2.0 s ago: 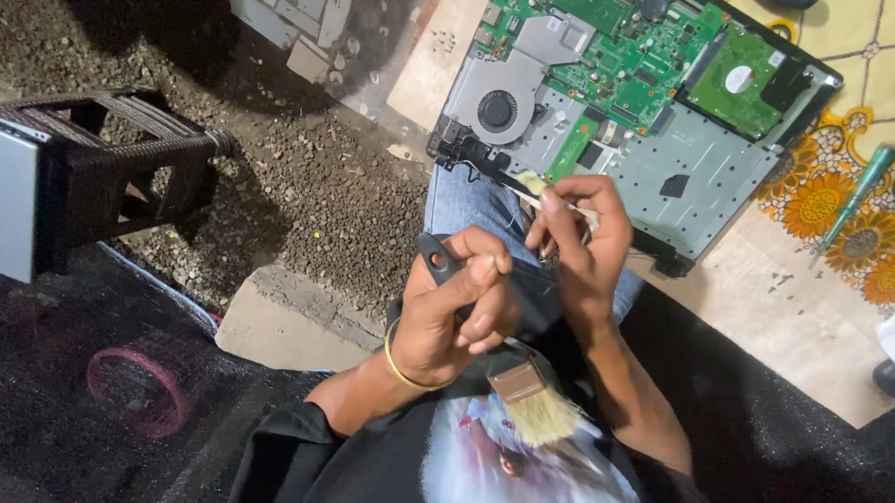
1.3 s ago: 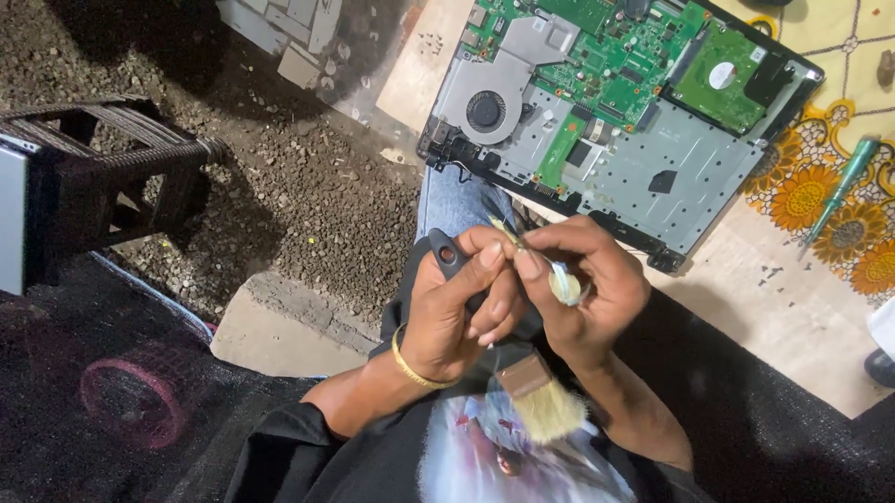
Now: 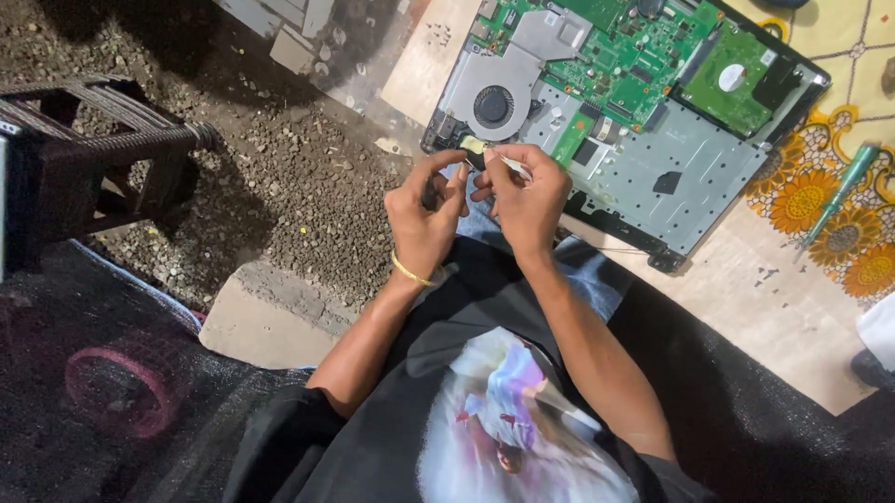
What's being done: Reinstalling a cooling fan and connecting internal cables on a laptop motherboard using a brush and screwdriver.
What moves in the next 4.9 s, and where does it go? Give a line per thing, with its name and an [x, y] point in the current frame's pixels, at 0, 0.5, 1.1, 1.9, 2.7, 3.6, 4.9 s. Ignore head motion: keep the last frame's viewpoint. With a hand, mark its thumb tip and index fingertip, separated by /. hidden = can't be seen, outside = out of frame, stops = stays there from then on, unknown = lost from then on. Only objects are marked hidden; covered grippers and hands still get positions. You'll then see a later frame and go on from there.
paintbrush with dark handle: [434, 231] [441, 253] [450, 263] [449, 251] [400, 248] stops
strip of adhesive tape with pale backing: [498, 159] [499, 160] [515, 169] [497, 160] [498, 164] [498, 165] [493, 159]
left hand: [464, 171]/[466, 160] [427, 174]/[428, 162] [436, 179]/[439, 168] [450, 177]/[453, 182] [473, 200]/[475, 142] [462, 205]/[465, 151] [466, 200]/[470, 148]
right hand: [490, 159]/[489, 158] [493, 162]/[489, 164] [511, 170]/[509, 169] [490, 162]/[489, 160] stops

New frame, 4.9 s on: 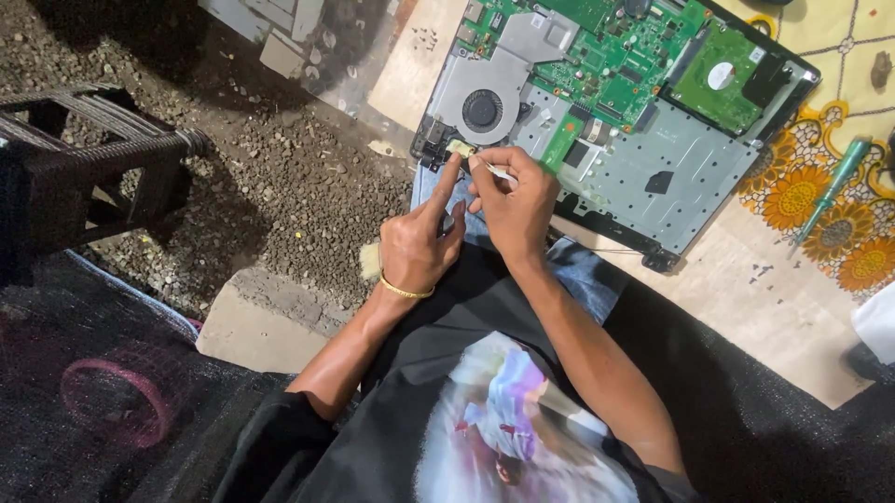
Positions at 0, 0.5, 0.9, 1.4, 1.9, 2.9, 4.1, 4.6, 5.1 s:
left hand: [458, 206]/[460, 154] [458, 201]/[462, 147] [458, 198]/[460, 144] [461, 202]/[459, 143] [471, 213]/[459, 147] [470, 220]/[460, 150] [457, 206]/[460, 147] [460, 205]/[470, 153] [458, 220]/[463, 153]

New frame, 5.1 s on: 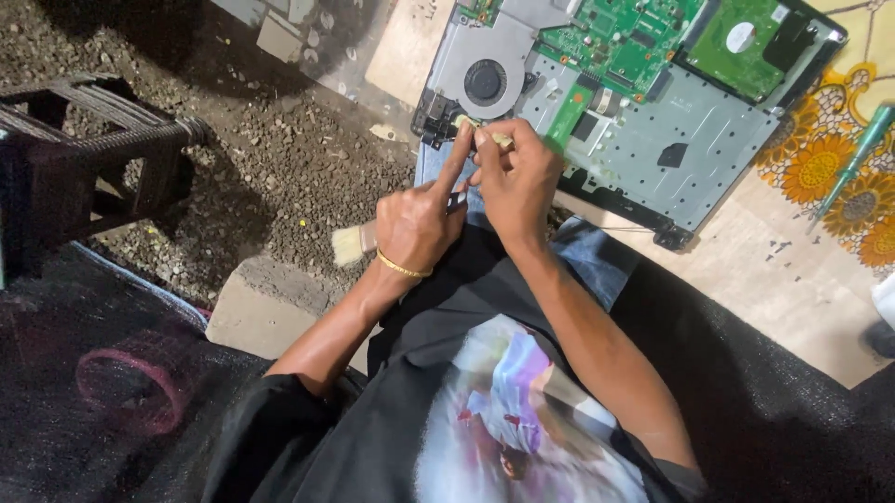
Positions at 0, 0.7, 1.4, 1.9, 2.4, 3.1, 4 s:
paintbrush with dark handle: [392, 231] [378, 202] [443, 214] [447, 212] [439, 212] [432, 202] [406, 208]
strip of adhesive tape with pale backing: [491, 136] [481, 140] [488, 139] [482, 134] [485, 133] [483, 130] [477, 183]
left hand: [460, 200]/[464, 130] [383, 162]/[430, 148] [441, 229]/[445, 202] [431, 206]/[461, 200] [440, 222]/[444, 206] [434, 204]/[447, 190] [427, 199]/[431, 182]
right hand: [486, 136]/[478, 139] [478, 139]/[476, 142] [484, 142]/[485, 145] [483, 138]/[480, 138] [484, 134]/[483, 137] [484, 135]/[479, 136] [480, 183]/[474, 183]

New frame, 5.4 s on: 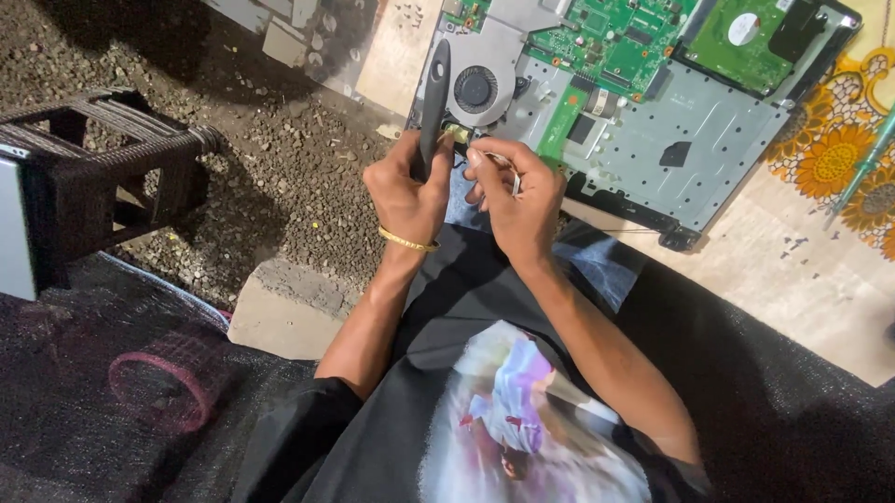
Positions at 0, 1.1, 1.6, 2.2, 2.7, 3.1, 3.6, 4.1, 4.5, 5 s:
paintbrush with dark handle: [425, 151] [417, 175] [427, 170] [411, 171] [407, 171] [412, 171] [417, 158] [419, 171] [393, 190] [412, 181]
strip of adhesive tape with pale backing: [482, 151] [489, 175] [506, 178] [489, 150] [484, 144] [480, 148] [479, 154] [485, 146] [485, 168] [490, 144]
left hand: [447, 137]/[446, 154] [443, 165]/[449, 160] [455, 170]/[449, 151] [436, 165]/[438, 150] [431, 166]/[435, 152] [437, 163]/[439, 152] [440, 159]/[446, 150] [440, 169]/[446, 161] [411, 177]/[416, 163] [433, 169]/[439, 160]
right hand: [476, 153]/[473, 147] [472, 167]/[474, 158] [492, 188]/[496, 150] [483, 152]/[480, 154] [479, 148]/[475, 152] [481, 151]/[474, 152] [477, 158]/[475, 162] [477, 146]/[476, 152] [481, 169]/[479, 173] [487, 147]/[480, 148]

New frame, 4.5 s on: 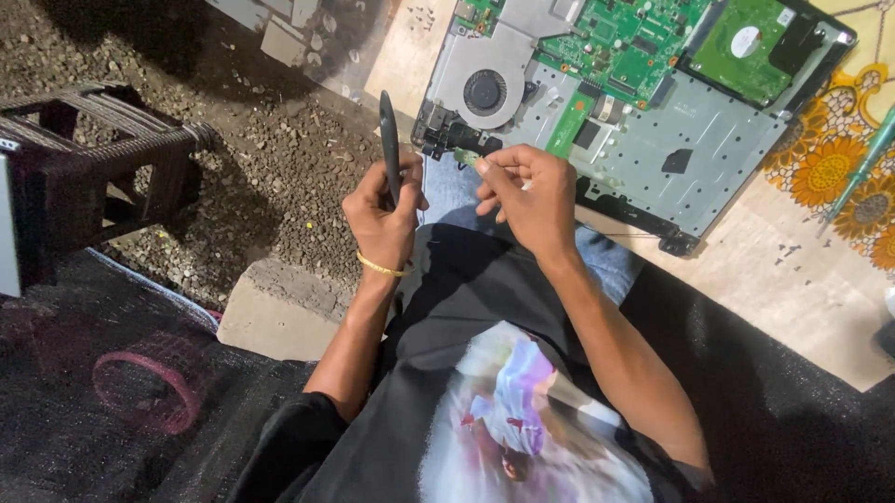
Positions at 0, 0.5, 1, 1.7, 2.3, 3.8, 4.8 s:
paintbrush with dark handle: [396, 189] [415, 180] [444, 176] [439, 172] [440, 168] [431, 144] [447, 146]
strip of adhesive tape with pale backing: [487, 168] [492, 144] [498, 157] [508, 169] [509, 177] [505, 165] [506, 164]
left hand: [413, 176]/[419, 162] [436, 168]/[442, 159] [460, 171]/[462, 144] [450, 176]/[450, 135] [448, 173]/[450, 134] [454, 135]/[444, 138] [448, 149]/[456, 127]
right hand: [483, 169]/[481, 173] [490, 147]/[482, 147] [479, 145]/[475, 145] [476, 147]/[478, 143] [479, 160]/[473, 159] [492, 150]/[483, 153] [482, 153]/[473, 151]

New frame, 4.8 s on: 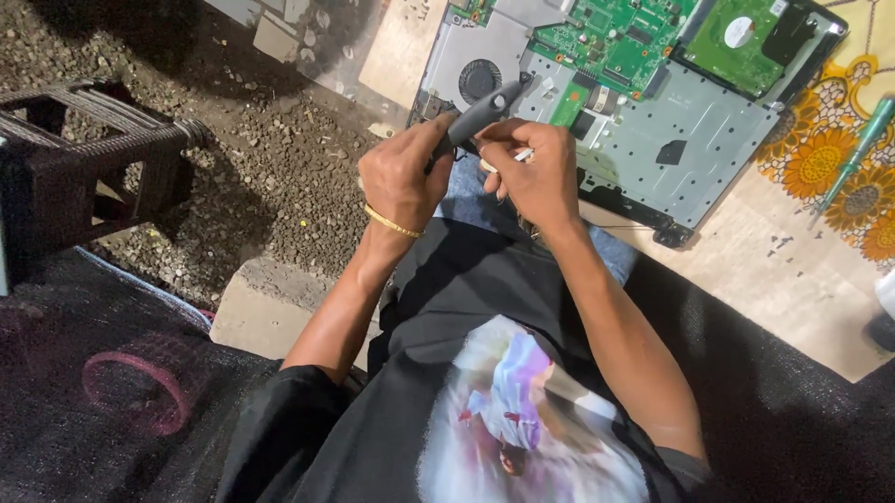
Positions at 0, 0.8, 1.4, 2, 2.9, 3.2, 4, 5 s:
paintbrush with dark handle: [447, 140] [439, 141] [445, 144] [444, 145] [440, 144] [438, 146] [450, 147] [465, 180]
strip of adhesive tape with pale backing: [506, 159] [511, 174] [517, 175] [513, 176] [516, 174] [505, 167] [515, 171] [523, 184]
left hand: [448, 143]/[457, 121] [440, 145]/[450, 120] [438, 146]/[451, 121] [437, 145]/[454, 117] [436, 147]/[452, 126] [439, 149]/[452, 127] [438, 149]/[454, 119] [463, 178]/[469, 133]

